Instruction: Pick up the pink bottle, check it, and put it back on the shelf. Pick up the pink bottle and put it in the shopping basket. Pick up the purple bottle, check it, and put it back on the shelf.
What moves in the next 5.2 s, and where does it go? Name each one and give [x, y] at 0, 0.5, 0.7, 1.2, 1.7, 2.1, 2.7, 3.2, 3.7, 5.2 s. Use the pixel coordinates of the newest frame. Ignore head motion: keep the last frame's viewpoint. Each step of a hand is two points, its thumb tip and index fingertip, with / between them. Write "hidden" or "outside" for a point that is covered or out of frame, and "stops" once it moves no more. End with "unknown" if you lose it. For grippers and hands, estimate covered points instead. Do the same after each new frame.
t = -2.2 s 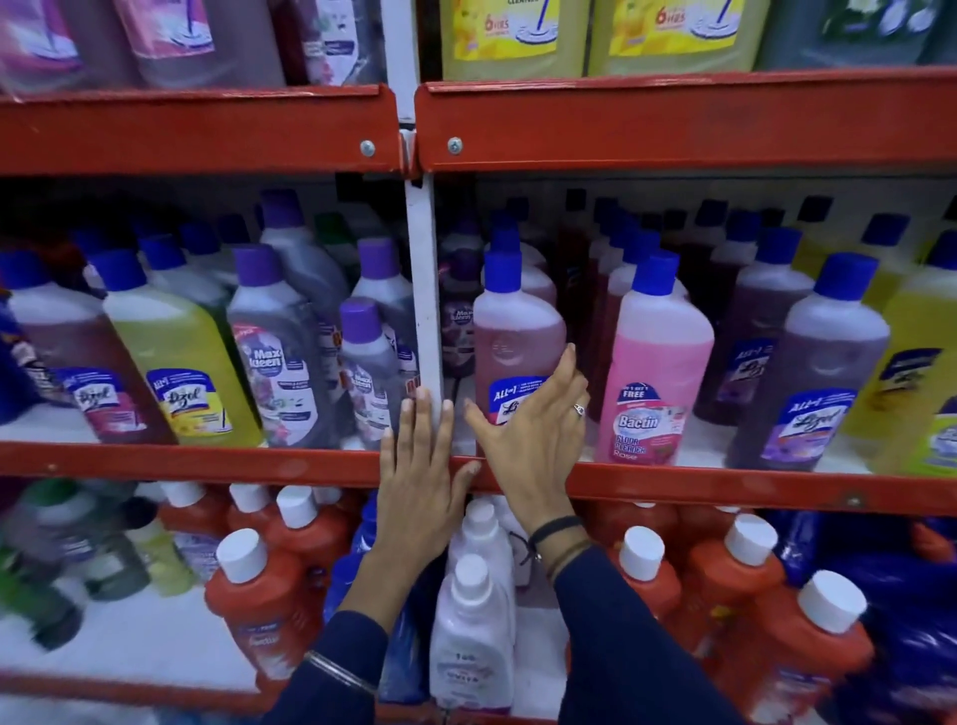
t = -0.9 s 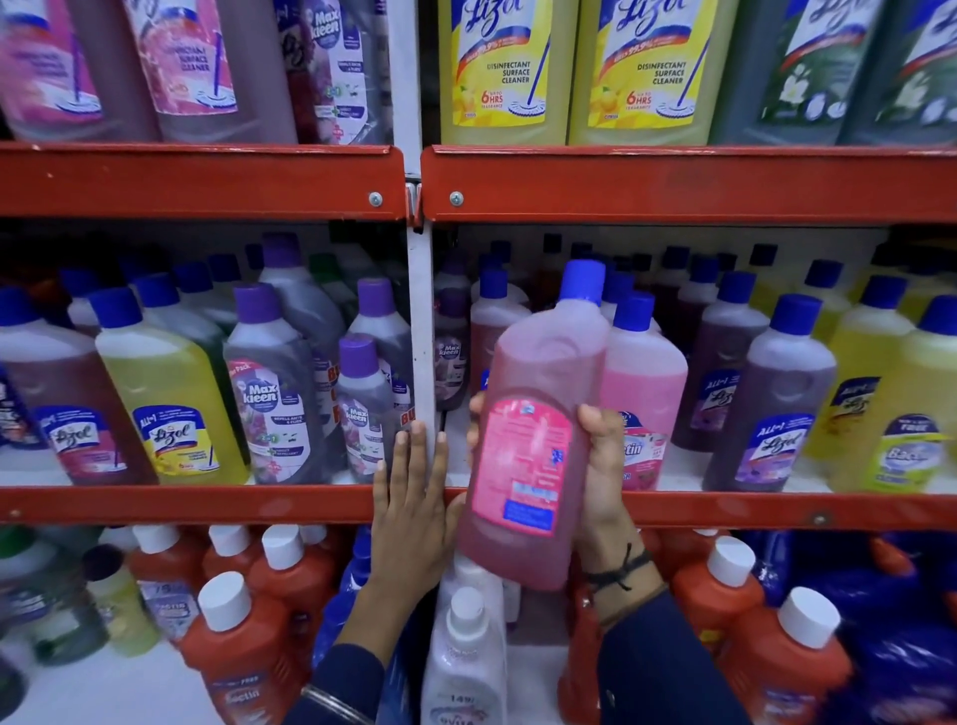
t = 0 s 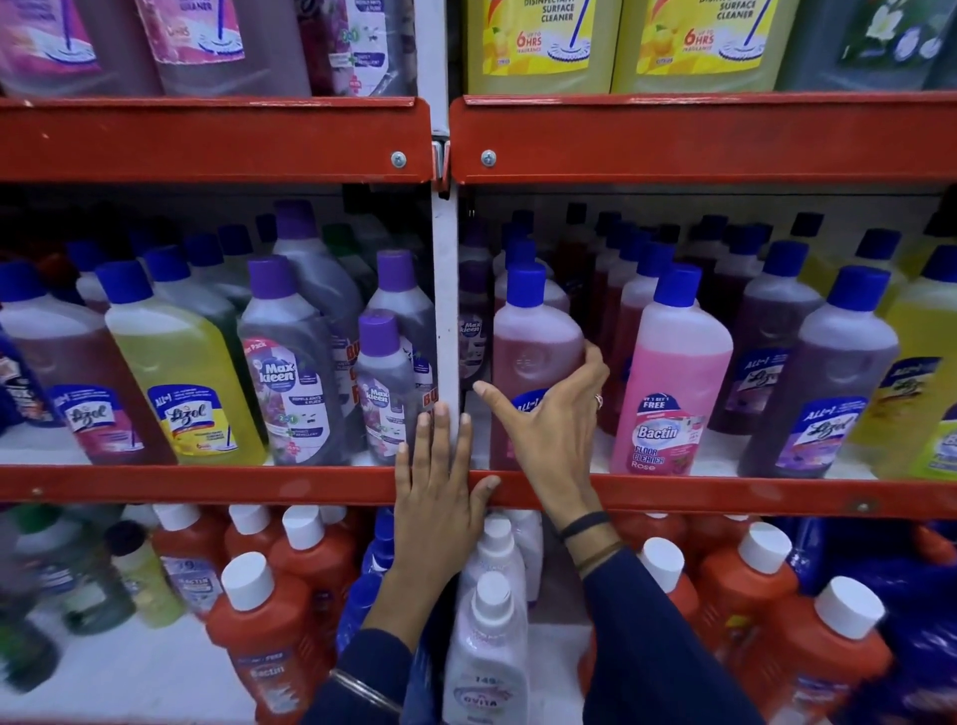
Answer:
bright pink Bactin bottle: [671, 380] [671, 380] [671, 380] [700, 361] [712, 413] [716, 419] outside outside outside outside
left hand: [491, 469]/[457, 414] [493, 470]/[457, 415] [492, 470]/[456, 415] [494, 470]/[458, 416] [493, 468]/[456, 417] [494, 469]/[457, 418] outside outside outside [757, 477]/[708, 433]
right hand: [475, 379]/[579, 339] [564, 383]/[640, 353] [638, 379]/[753, 360] [628, 387]/[741, 337] [681, 430]/[647, 388] [675, 438]/[652, 386] outside outside outside [862, 428]/[919, 376]

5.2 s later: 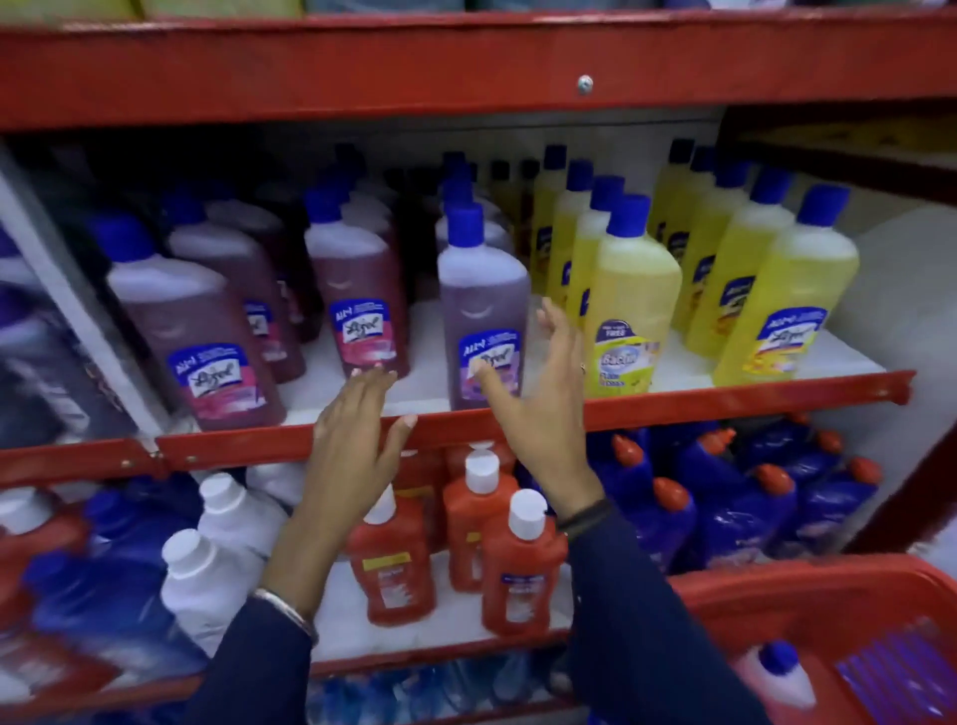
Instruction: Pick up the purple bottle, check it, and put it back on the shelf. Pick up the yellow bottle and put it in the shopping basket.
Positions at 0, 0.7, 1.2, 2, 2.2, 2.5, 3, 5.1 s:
purple Lizol bottle: [483, 314] [493, 303] [481, 366] [490, 304] [488, 312] stops
yellow Bactin bottle: [627, 309] [627, 309] [627, 309] [627, 309] [627, 309] [627, 309] [627, 309] [617, 372]
left hand: [410, 413]/[393, 375] [414, 437]/[391, 376] [413, 430]/[393, 380] [417, 437]/[391, 375] [417, 435]/[390, 375] [417, 435]/[389, 373] [453, 437]/[423, 385] [459, 449]/[434, 389]
right hand: [475, 359]/[538, 305] [453, 343]/[467, 290] [498, 343]/[428, 332] [435, 320]/[530, 278] [435, 330]/[528, 283] [430, 332]/[524, 284] [594, 322]/[688, 294] [613, 421]/[565, 354]

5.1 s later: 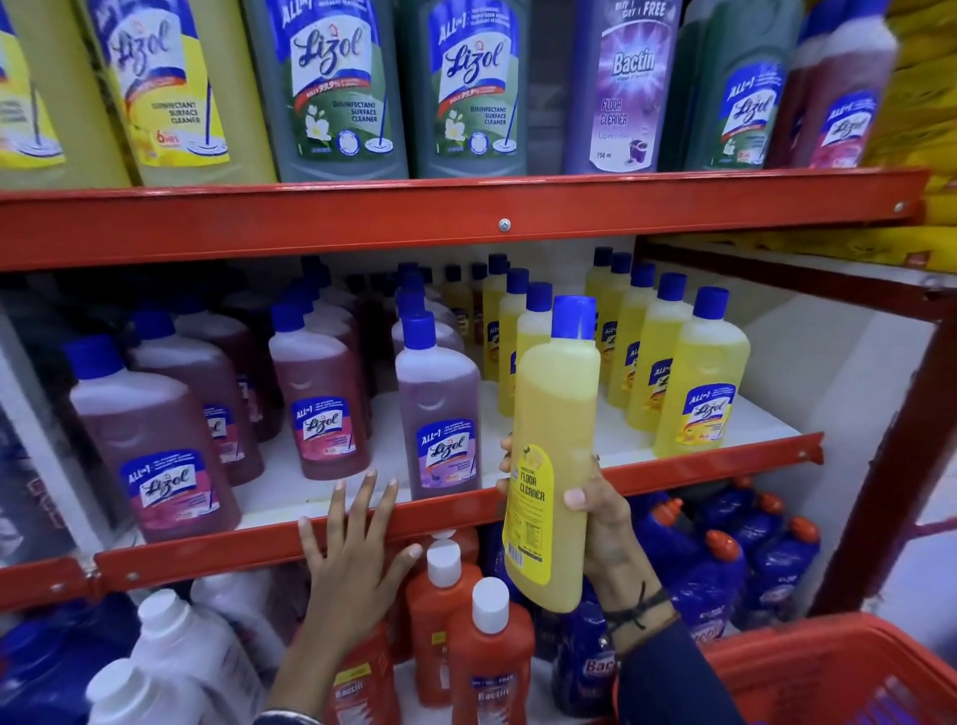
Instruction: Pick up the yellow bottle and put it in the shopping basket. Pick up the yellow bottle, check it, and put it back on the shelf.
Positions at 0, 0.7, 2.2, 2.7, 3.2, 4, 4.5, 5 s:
yellow Bactin bottle: [552, 456] [776, 604] outside hidden hidden hidden hidden hidden
yellow Lizol bottle: [701, 378] [701, 378] [701, 378] [701, 378] [702, 374] [701, 386] [720, 375] [740, 364]
left hand: [418, 541]/[393, 481] [768, 691]/[742, 583] outside [582, 492]/[543, 427] [570, 501]/[535, 459] stops
right hand: [549, 502]/[507, 442] [804, 615]/[780, 519] outside [723, 419]/[756, 383] [660, 396]/[747, 352] [654, 421]/[737, 350] unknown

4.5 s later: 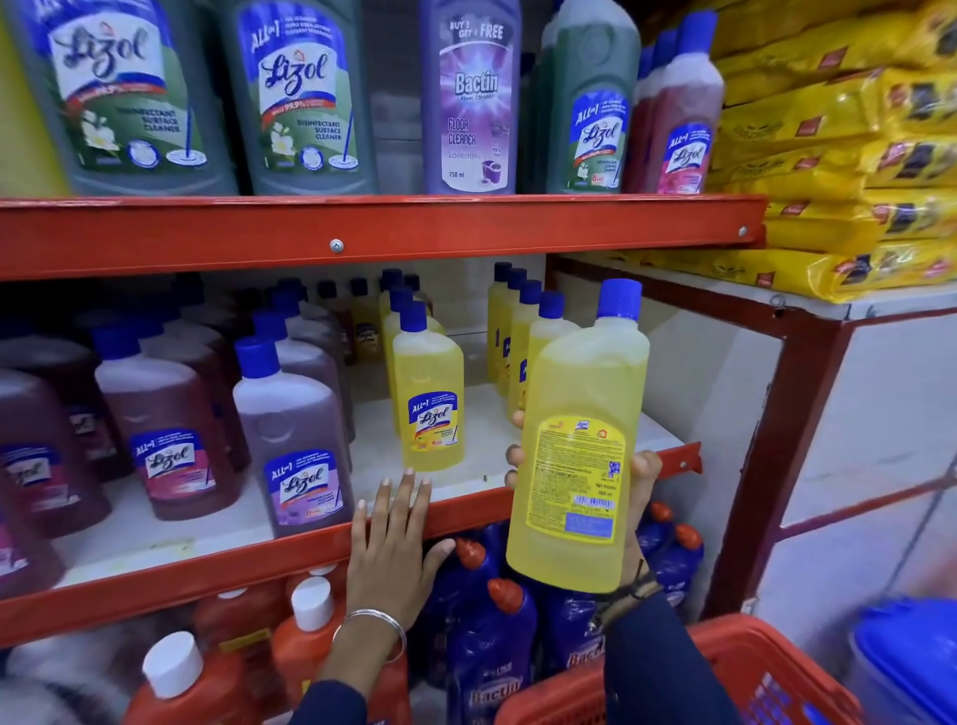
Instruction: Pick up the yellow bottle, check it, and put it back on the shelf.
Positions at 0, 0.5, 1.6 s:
yellow Lizol bottle: [573, 397] [591, 385] [584, 392]
left hand: [446, 525]/[418, 490] [447, 527]/[418, 491] [452, 549]/[437, 495]

